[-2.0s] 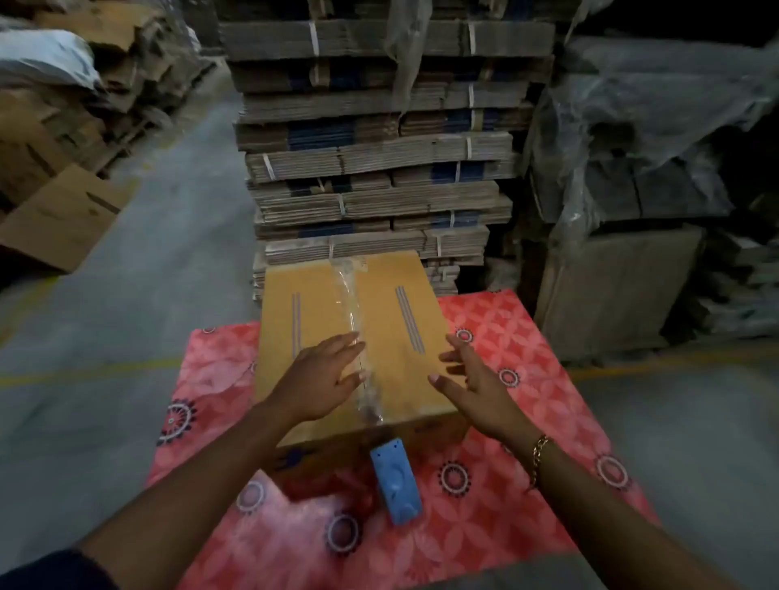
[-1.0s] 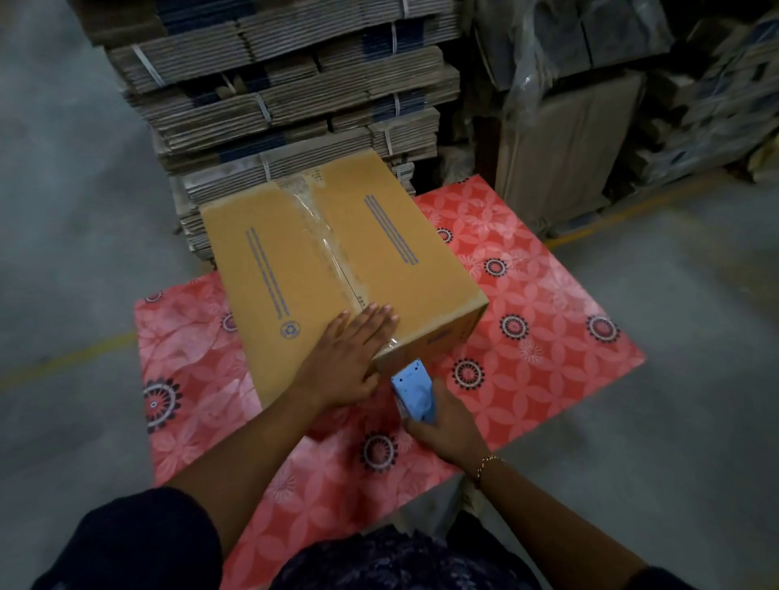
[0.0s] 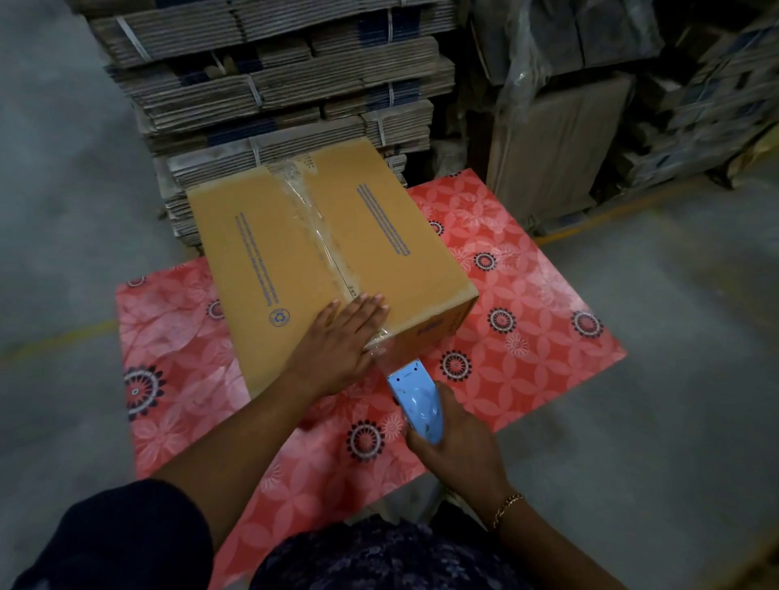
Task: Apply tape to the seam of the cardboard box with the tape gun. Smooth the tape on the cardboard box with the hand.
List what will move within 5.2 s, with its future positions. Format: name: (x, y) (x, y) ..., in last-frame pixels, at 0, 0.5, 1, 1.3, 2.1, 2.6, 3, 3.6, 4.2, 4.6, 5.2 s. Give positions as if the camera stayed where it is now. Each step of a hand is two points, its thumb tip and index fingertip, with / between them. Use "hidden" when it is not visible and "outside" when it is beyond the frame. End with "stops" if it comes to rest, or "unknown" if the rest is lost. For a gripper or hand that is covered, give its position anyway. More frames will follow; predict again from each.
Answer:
blue tape gun with clear tape roll: (417, 400) (452, 446) (399, 407) (403, 412) (419, 414) stops
left hand: (382, 344)/(381, 304) (372, 347)/(380, 304) (375, 348)/(379, 305) (374, 345)/(379, 304) (374, 346)/(379, 304) (376, 368)/(381, 304) (378, 343)/(381, 305) (369, 351)/(377, 304) (379, 353)/(378, 306) (373, 351)/(378, 307) (381, 342)/(380, 306)
right hand: (406, 430)/(423, 384) (421, 447)/(441, 429) (421, 419)/(391, 391) (426, 436)/(394, 408) (402, 352)/(403, 360) (395, 347)/(398, 357) (395, 344)/(398, 354) (388, 347)/(403, 295) (391, 341)/(392, 292) (396, 346)/(391, 293) (391, 335)/(391, 296)

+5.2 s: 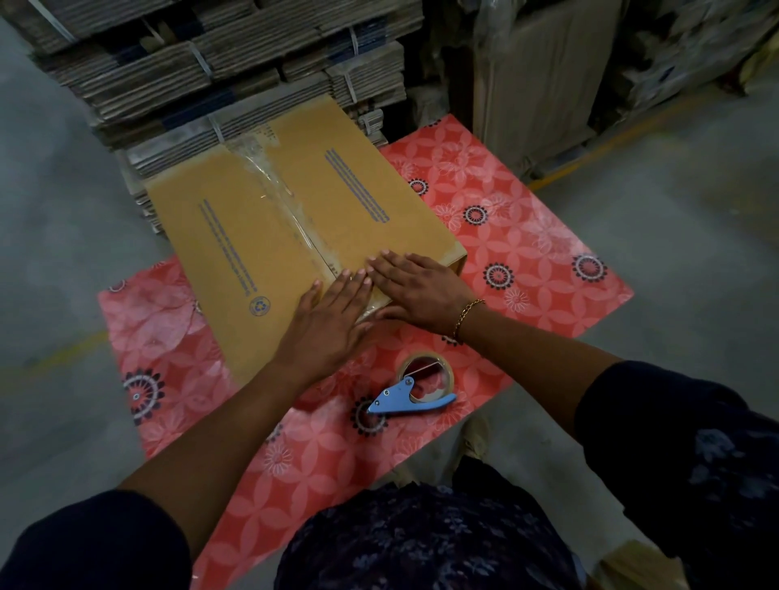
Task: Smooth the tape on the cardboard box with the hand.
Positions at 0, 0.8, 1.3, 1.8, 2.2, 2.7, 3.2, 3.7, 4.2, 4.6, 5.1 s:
brown cardboard box: (303, 236) (303, 236) (303, 236) (303, 236) (303, 236) (303, 236) (303, 236) (309, 240) (272, 249) (244, 276) (238, 283)
left hand: (369, 318)/(364, 280) (354, 345)/(361, 284) (365, 325)/(362, 285) (370, 328)/(361, 282) (364, 325)/(366, 281) (366, 324)/(364, 281) (362, 331)/(363, 275) (258, 340)/(231, 344) (208, 355)/(205, 357) (173, 383)/(166, 382) (370, 380)/(371, 368)
right hand: (378, 309)/(375, 267) (385, 326)/(375, 268) (384, 317)/(379, 271) (378, 314)/(373, 269) (383, 310)/(375, 271) (383, 315)/(377, 272) (396, 307)/(374, 268) (424, 227)/(439, 213) (383, 242)/(390, 236) (349, 268)/(357, 259) (434, 323)/(447, 330)

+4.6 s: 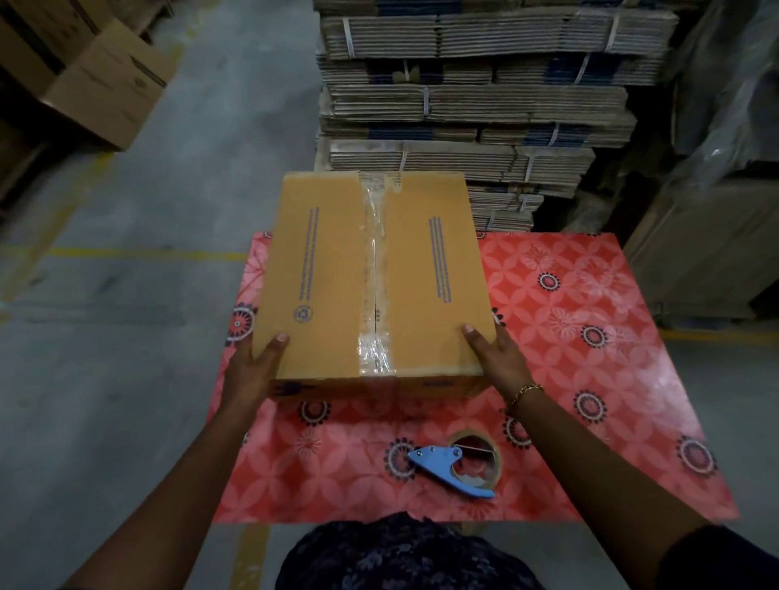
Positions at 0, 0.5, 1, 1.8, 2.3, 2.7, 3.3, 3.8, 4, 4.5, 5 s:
blue tape gun with clear tape roll: (459, 465) (459, 465) (455, 464) (458, 326) (433, 256) (438, 256) (447, 277) (459, 296) (468, 308) (457, 317) (463, 320)
left hand: (283, 335)/(275, 330) (433, 431)/(437, 420) (424, 436)/(427, 433) (442, 313)/(493, 336) (409, 250)/(452, 262) (420, 250)/(464, 269) (439, 266)/(464, 284) (449, 297)/(466, 305) (456, 307)/(460, 304) (439, 312)/(427, 288) (442, 391)/(449, 371)
right hand: (465, 324)/(472, 318) (511, 415)/(518, 428) (479, 469)/(487, 479) (511, 299)/(513, 275) (463, 337)/(446, 347) (454, 316)/(441, 334) (457, 351)/(445, 368) (472, 383)/(464, 402) (474, 389)/(469, 410) (476, 390)/(471, 407) (477, 396)/(469, 409)

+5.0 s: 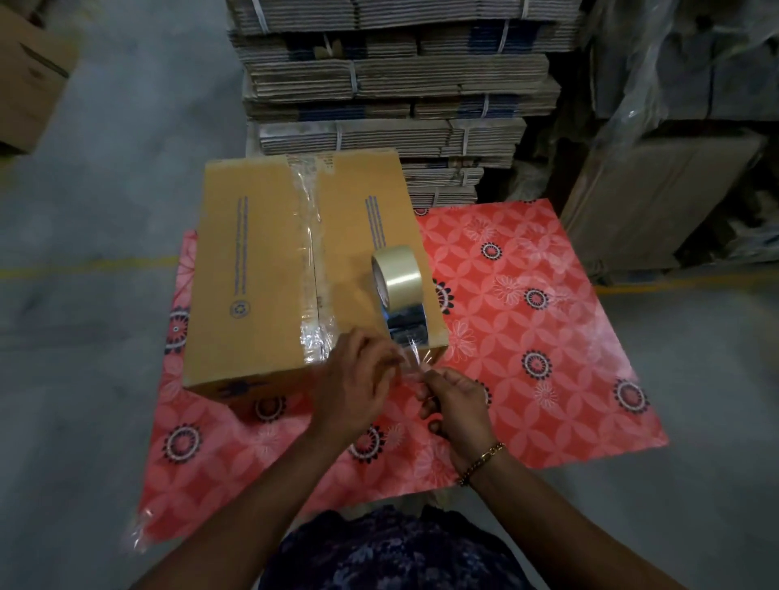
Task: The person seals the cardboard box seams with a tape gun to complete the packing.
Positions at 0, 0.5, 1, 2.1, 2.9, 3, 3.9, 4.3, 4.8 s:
left hand: (389, 369)/(393, 348) (404, 365)/(407, 362) (408, 370)/(408, 366) (412, 356)/(401, 361) (410, 355)/(392, 355) (413, 356)/(394, 352) (415, 365)/(397, 356) (397, 375)/(391, 370) (394, 288)/(406, 279)
right hand: (422, 369)/(416, 383) (432, 360)/(415, 390) (438, 371)/(434, 352) (435, 355)/(432, 358) (413, 349)/(419, 368) (416, 349)/(419, 368) (433, 352)/(429, 365) (438, 354)/(437, 369) (430, 277)/(410, 277)

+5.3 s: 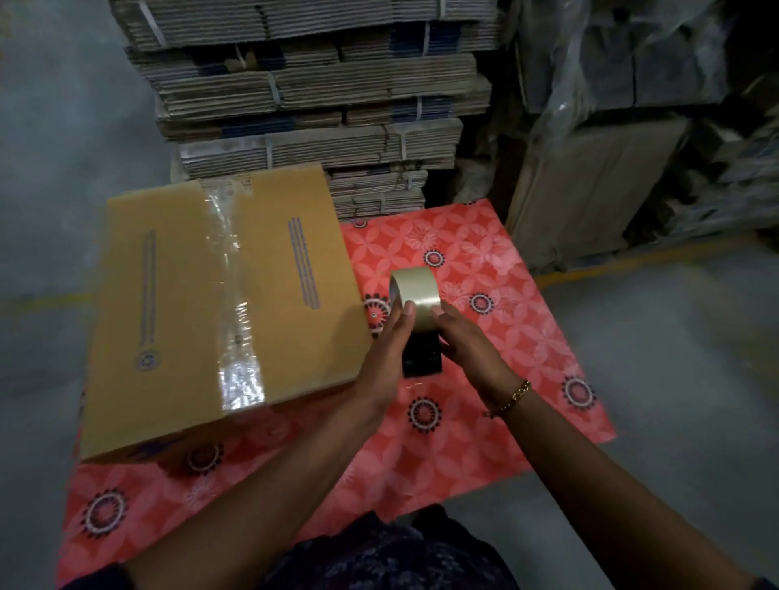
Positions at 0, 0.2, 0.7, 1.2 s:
blue tape gun with clear tape roll: (417, 319) (476, 307) (495, 292) (497, 295)
left hand: (414, 306)/(422, 298) (463, 295)/(488, 295) (479, 270)/(493, 285) (478, 276)/(471, 282)
right hand: (432, 310)/(412, 305) (483, 301)/(468, 298) (496, 289)/(482, 295) (506, 280)/(506, 275)

